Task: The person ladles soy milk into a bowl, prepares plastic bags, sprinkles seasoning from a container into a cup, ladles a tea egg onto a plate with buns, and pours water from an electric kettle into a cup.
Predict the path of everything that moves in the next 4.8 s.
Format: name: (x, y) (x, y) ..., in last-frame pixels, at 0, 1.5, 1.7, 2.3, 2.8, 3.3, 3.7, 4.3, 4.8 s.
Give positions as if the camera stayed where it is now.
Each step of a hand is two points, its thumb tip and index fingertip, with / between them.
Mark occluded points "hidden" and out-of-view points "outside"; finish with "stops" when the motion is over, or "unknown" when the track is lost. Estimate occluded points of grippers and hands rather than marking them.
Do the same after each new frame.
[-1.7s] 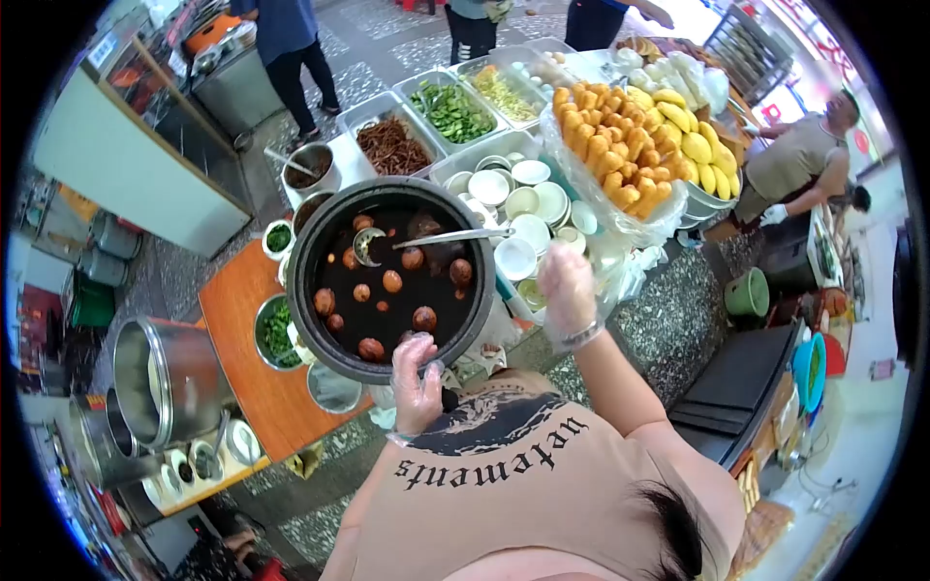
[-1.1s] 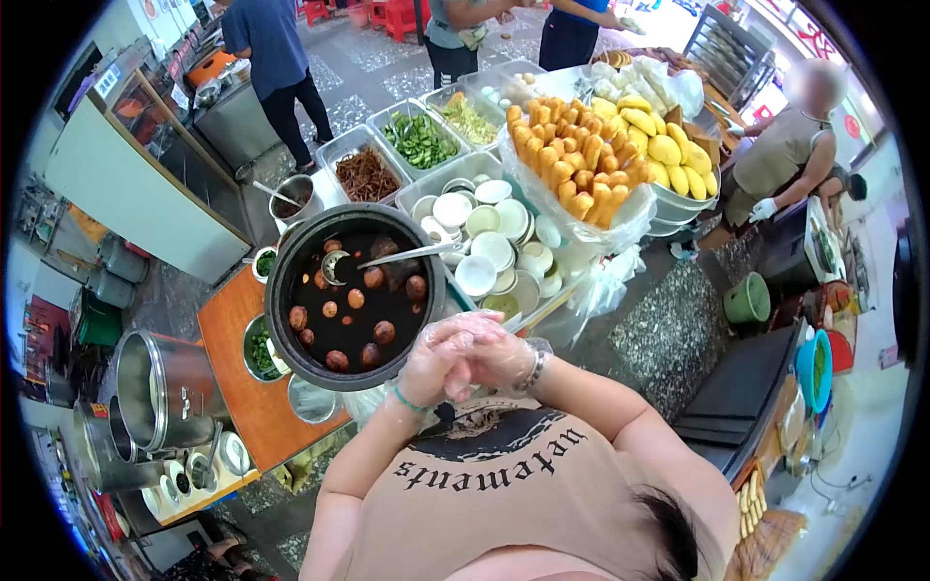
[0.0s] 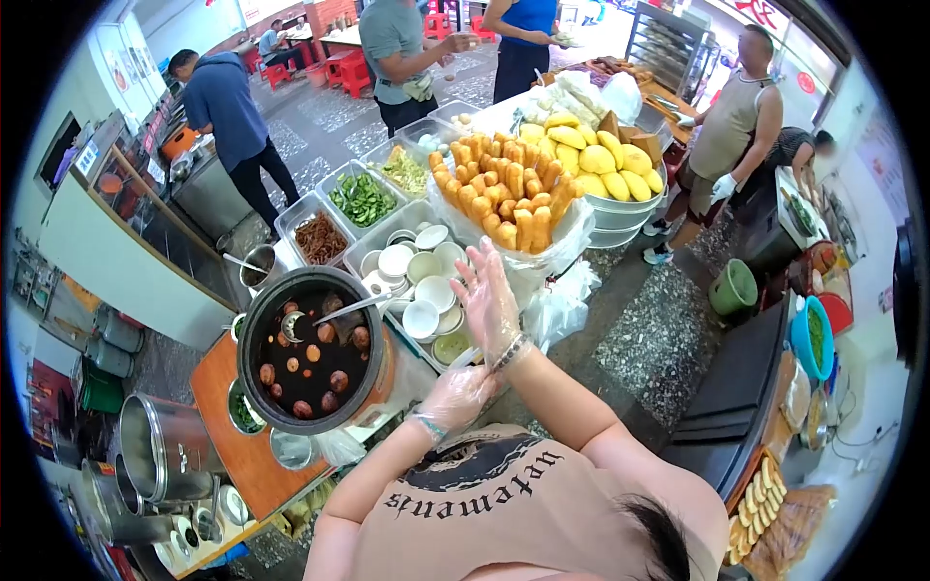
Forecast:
left hand: (494, 380)/(500, 368) (422, 324)/(453, 292) (385, 336)/(419, 306) (350, 387)/(382, 372) (422, 398)/(443, 387) (454, 403)/(468, 387) (470, 403)/(478, 383) (462, 409)/(467, 393) (511, 378)/(504, 353)
right hand: (495, 256)/(485, 242) (468, 429)/(445, 413) (447, 439)/(447, 442) (563, 329)/(571, 302) (513, 422)/(483, 378) (497, 448)/(473, 405) (508, 448)/(486, 398) (507, 433)/(496, 381) (404, 553)/(363, 545)

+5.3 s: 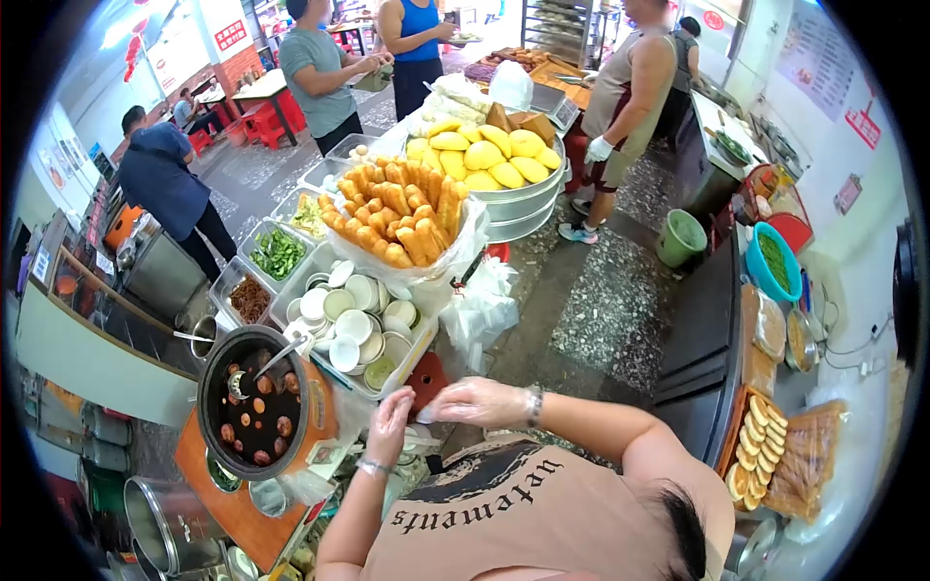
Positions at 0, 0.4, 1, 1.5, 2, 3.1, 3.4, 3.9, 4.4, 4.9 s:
left hand: (409, 403)/(409, 389) (460, 420)/(472, 406) (457, 430)/(453, 421) (437, 419)/(434, 412) (421, 403)/(435, 400) (440, 397)/(423, 368) (445, 396)/(429, 366) (463, 399)/(471, 384) (471, 434)/(472, 422) (386, 500)/(406, 497)
right hand: (438, 421)/(430, 422) (431, 458)/(426, 461) (423, 457)/(428, 463) (416, 416)/(400, 409) (416, 401)/(404, 406) (422, 425)/(396, 387) (426, 422)/(405, 394) (467, 392)/(459, 377) (430, 435)/(424, 436) (374, 502)/(370, 514)

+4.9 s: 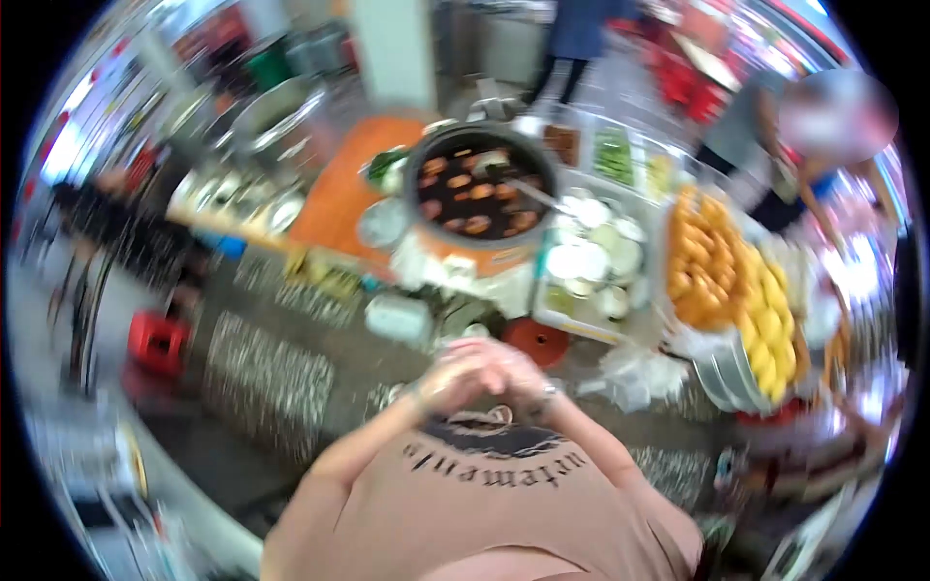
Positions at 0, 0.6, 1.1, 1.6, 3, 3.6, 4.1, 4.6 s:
white bowl: hidden hidden hidden hidden hidden hidden (143, 174) (177, 184)
left hand: (477, 368)/(489, 386) (355, 324)/(377, 338) (398, 384)/(421, 368) (430, 409)/(457, 390) (285, 399)/(278, 382) (176, 377)/(179, 376) (157, 223)/(160, 217) (177, 201)/(179, 202)
right hand: (480, 360)/(454, 355) (346, 333)/(341, 348) (373, 360)/(372, 361) (407, 389)/(402, 363) (308, 378)/(308, 372) (173, 341)/(176, 338) (151, 232)/(156, 233) (160, 204)/(164, 206)

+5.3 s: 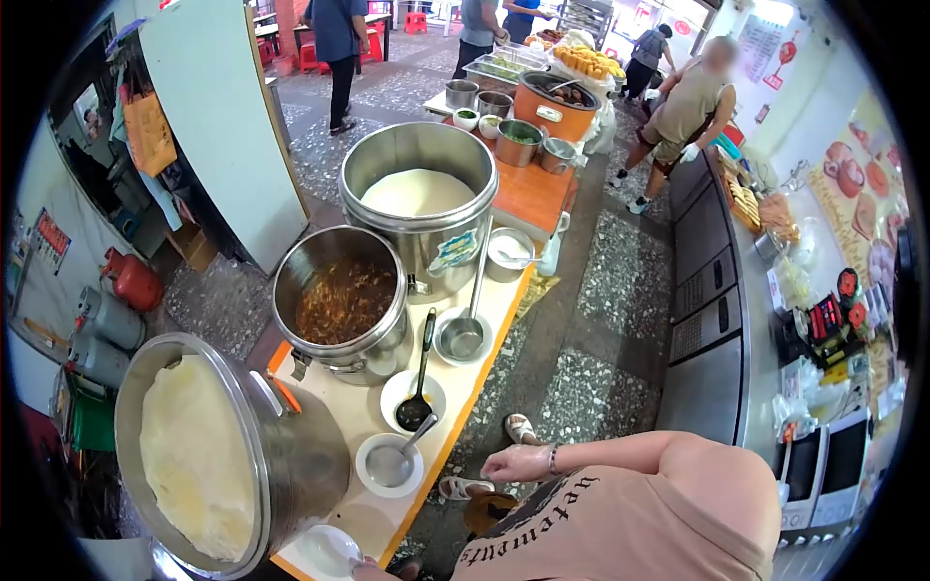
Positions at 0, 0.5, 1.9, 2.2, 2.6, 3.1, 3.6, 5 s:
white bowl: (328, 550) (331, 566) (487, 395) (490, 375) (496, 304) (530, 232) (511, 242) (431, 161)
long-handled steel ladle: (475, 290) (475, 290) (476, 295) (503, 274) (497, 156) (437, 150) (441, 188) (501, 109)
left hand: (356, 554)/(354, 556) outside (484, 412)/(471, 409) (480, 403)/(460, 383) (487, 351)/(467, 319) (530, 272)/(505, 250) (504, 296)/(481, 273) (406, 180)/(404, 174)
right hand: (493, 478)/(488, 475) (476, 474)/(469, 468) (494, 228)/(489, 227) (555, 216)/(557, 208) (587, 150)/(588, 160) (491, 138)/(482, 135) (479, 162)/(488, 164) (574, 91)/(569, 105)

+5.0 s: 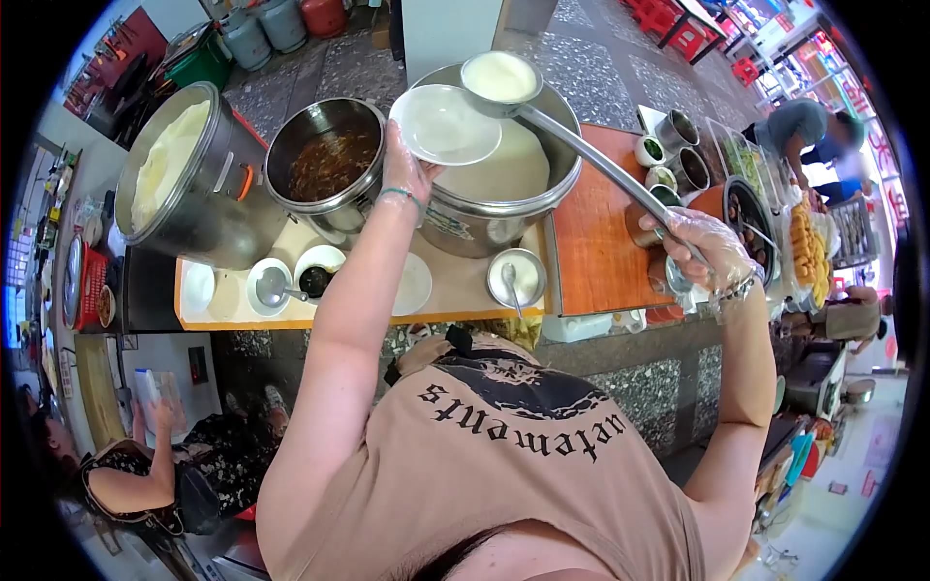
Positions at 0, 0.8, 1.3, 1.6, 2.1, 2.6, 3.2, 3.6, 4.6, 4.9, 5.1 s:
white bowl: (445, 125) (452, 122) (455, 122) (456, 124) (456, 126) (456, 128) (455, 132) (458, 131) (431, 151) (419, 167) (424, 179)
long-handled steel ladle: (574, 142) (569, 145) (582, 136) (588, 133) (591, 121) (587, 122) (585, 120) (626, 84) (531, 162) (524, 159) (526, 146)
left hand: (391, 121)/(424, 115) (400, 119)/(431, 113) (399, 120)/(433, 112) (398, 122)/(433, 112) (398, 124)/(434, 113) (396, 128)/(433, 117) (398, 129)/(433, 119) (399, 128)/(437, 117) (369, 143)/(412, 131) (355, 153)/(398, 145) (361, 157)/(404, 154)
right hand: (674, 217)/(653, 226) (667, 233)/(648, 237) (676, 231)/(656, 230) (680, 234)/(661, 230) (687, 233)/(672, 227) (678, 247)/(668, 232) (663, 264)/(659, 244) (695, 258)/(691, 228) (582, 200)/(579, 214) (593, 157)/(573, 171) (612, 161)/(595, 167)

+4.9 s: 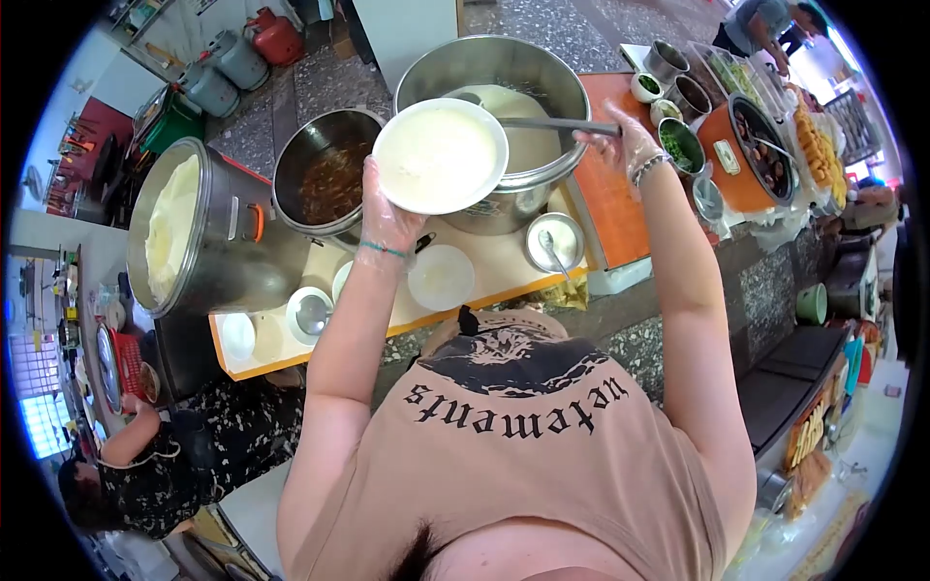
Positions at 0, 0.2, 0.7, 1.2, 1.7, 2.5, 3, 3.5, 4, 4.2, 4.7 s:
white bowl: (440, 155) (449, 167) (535, 183) (634, 174) (631, 152) (611, 135) (611, 145) stops
long-handled steel ladle: (533, 123) (531, 110) (531, 110) (531, 110) (531, 110) (531, 110) (515, 120) (543, 134) (575, 157) (544, 199) (482, 285)
left hand: (370, 158)/(411, 139) (378, 161)/(419, 147) (469, 154)/(508, 156) (584, 147)/(611, 158) (596, 135)/(610, 139) (580, 137)/(582, 140) (604, 209)/(599, 208) (509, 300)/(517, 291) (545, 332)/(550, 321) (541, 353)/(546, 340) (516, 398)/(520, 382)
right hand: (605, 106)/(589, 124) (625, 105)/(608, 115) (627, 169)/(568, 159) (698, 170)/(660, 156) (673, 146)/(649, 141) (645, 121)/(638, 120) (581, 95)/(594, 112) (627, 216)/(627, 185) (640, 242)/(616, 237) (636, 286)/(606, 283) (549, 279)/(554, 288)

